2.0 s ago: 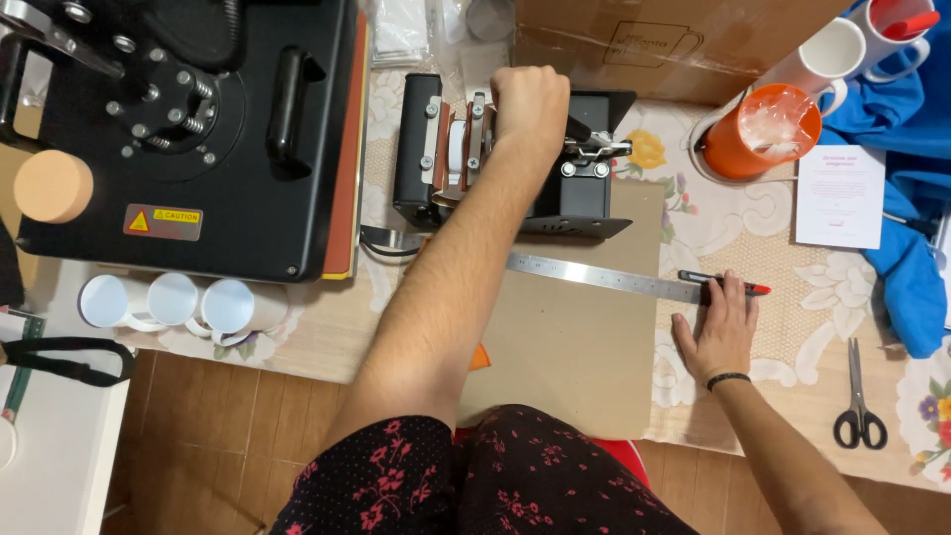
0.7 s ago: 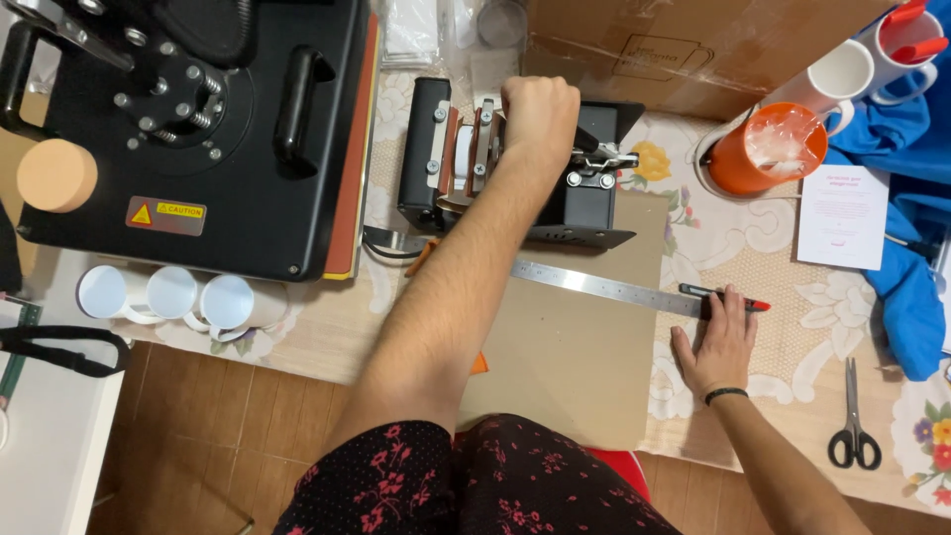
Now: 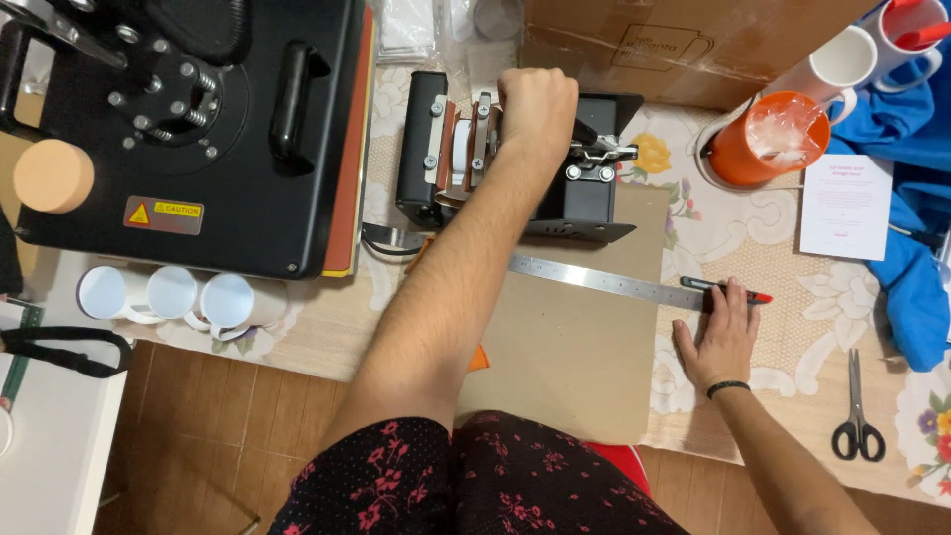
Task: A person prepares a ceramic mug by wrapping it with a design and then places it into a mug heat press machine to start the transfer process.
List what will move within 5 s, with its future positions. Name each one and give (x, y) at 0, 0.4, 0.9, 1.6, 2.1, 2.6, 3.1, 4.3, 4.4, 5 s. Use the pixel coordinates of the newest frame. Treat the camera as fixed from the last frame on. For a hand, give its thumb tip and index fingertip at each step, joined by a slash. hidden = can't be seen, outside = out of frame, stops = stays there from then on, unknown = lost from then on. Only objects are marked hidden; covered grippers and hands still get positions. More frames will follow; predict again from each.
left hand: (531, 114)/(545, 125) (533, 113)/(546, 125) (534, 111)/(548, 124) (536, 109)/(549, 126) (556, 97)/(563, 123) (552, 100)/(552, 129) (538, 99)/(546, 122) (530, 116)/(547, 128) stops
right hand: (679, 322)/(715, 287) (679, 322)/(714, 287) (678, 320)/(715, 286) (673, 320)/(714, 285) (493, 189)/(472, 169) (506, 186)/(477, 180) (574, 243)/(597, 189) (623, 268)/(640, 243) stops

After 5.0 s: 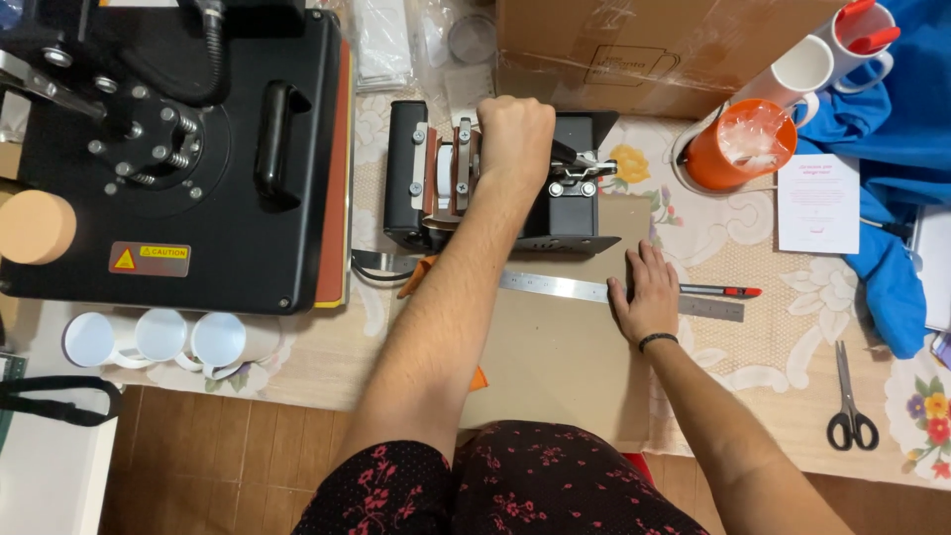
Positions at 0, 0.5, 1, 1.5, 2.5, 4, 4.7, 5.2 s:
right hand: (614, 280)/(629, 253) (610, 280)/(630, 252) (610, 279)/(629, 252) (610, 280)/(630, 252) (609, 280)/(629, 252) (624, 283)/(638, 255) (613, 278)/(648, 244) (612, 280)/(634, 259)

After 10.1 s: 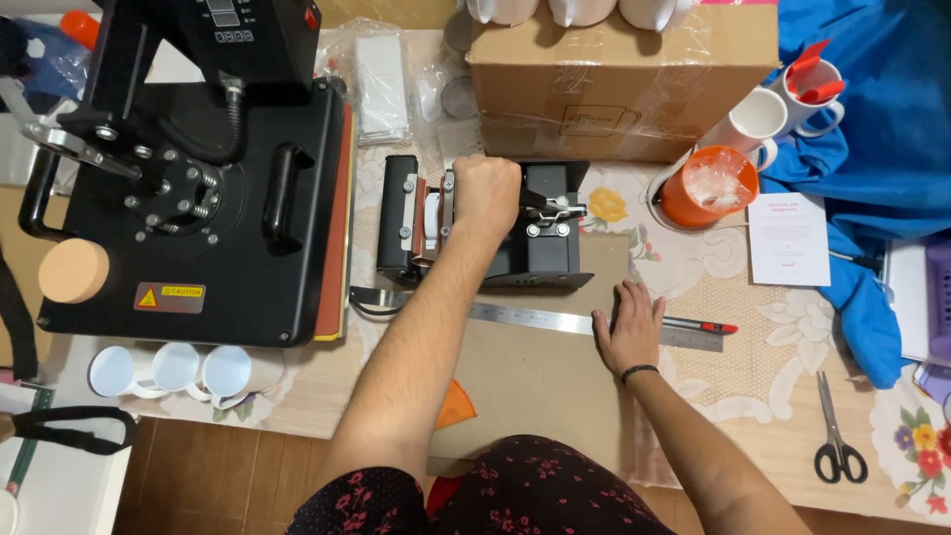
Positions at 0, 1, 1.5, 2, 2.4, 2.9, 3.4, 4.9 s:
left hand: (490, 182)/(496, 198) (490, 183)/(498, 197) (491, 184)/(498, 196) (492, 182)/(498, 196) (492, 183)/(497, 196) (490, 183)/(497, 196) (491, 183)/(498, 197) (528, 169)/(520, 127)
right hand: (595, 310)/(619, 287) (596, 311)/(621, 282) (595, 310)/(618, 287) (595, 310)/(610, 292) (594, 310)/(610, 292) (594, 311)/(623, 280) (593, 311)/(609, 289) (470, 181)/(478, 161)

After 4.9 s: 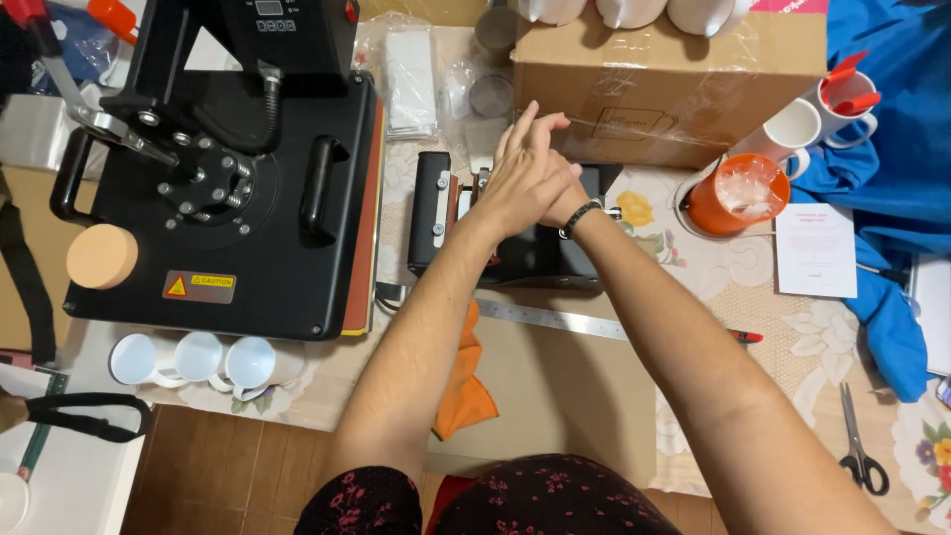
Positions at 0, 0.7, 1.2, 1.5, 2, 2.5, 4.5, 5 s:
orange cloth: (465, 380) (459, 369) (458, 366) (440, 340) (420, 395) (434, 364) hidden (465, 273)
black mug press lever handle: (544, 184) (529, 182) (529, 181) (528, 180) (529, 184) (529, 183) (528, 191) (524, 193)
left hand: (581, 172)/(571, 129) (474, 344)/(450, 344) (439, 327)/(447, 337) (395, 386)/(408, 367) (388, 397)/(417, 383) (412, 372)/(429, 367) unknown
right hand: (507, 181)/(516, 161) (488, 170)/(513, 184) (491, 168)/(515, 182) (489, 170)/(514, 182) (489, 170)/(513, 182) (490, 168)/(515, 182) (492, 173)/(518, 191) (488, 177)/(517, 192)

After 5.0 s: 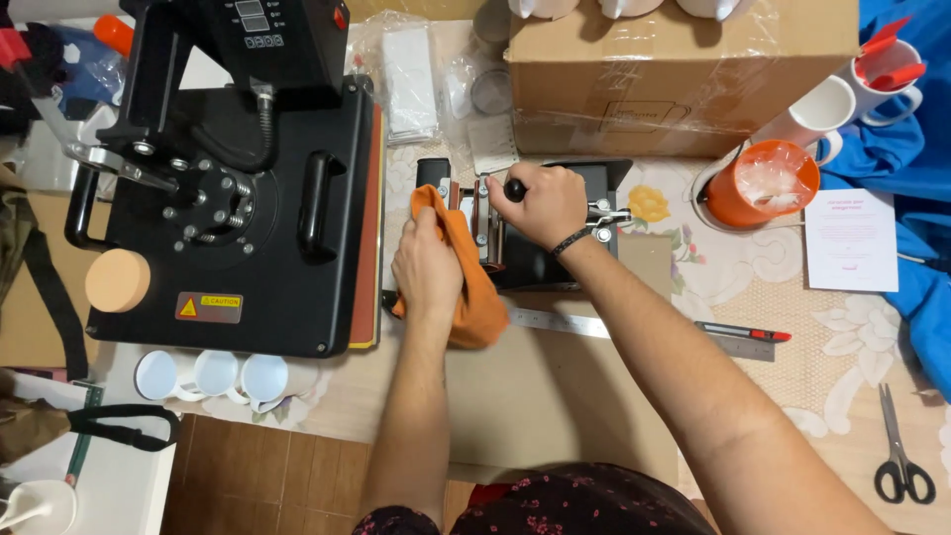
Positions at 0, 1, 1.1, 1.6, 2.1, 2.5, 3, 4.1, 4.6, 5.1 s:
orange cloth: (468, 282) (481, 254) (482, 254) (486, 249) (491, 246) (492, 247) (488, 255) (486, 253) (489, 256) (488, 278)
black mug press lever handle: (528, 195) (531, 189) (532, 190) (541, 187) (689, 173) (716, 182) (701, 218) stops
white ceramic mug with design wrap: (467, 213) hidden hidden hidden hidden hidden hidden hidden hidden (477, 250)
left hand: (448, 233)/(439, 227) (464, 214)/(462, 216) (464, 214)/(461, 215) (472, 212)/(463, 217) (481, 208)/(470, 217) (481, 206)/(469, 216) (481, 204)/(470, 214) (483, 207)/(470, 220) (482, 217)/(469, 231) (482, 242)/(467, 254)
right hand: (488, 180)/(520, 194) (493, 188)/(517, 200) (496, 189)/(516, 201) (515, 184)/(526, 192) (703, 138)/(708, 170) (780, 143)/(762, 170) (751, 196)/(727, 211) (666, 283)/(704, 248) stops

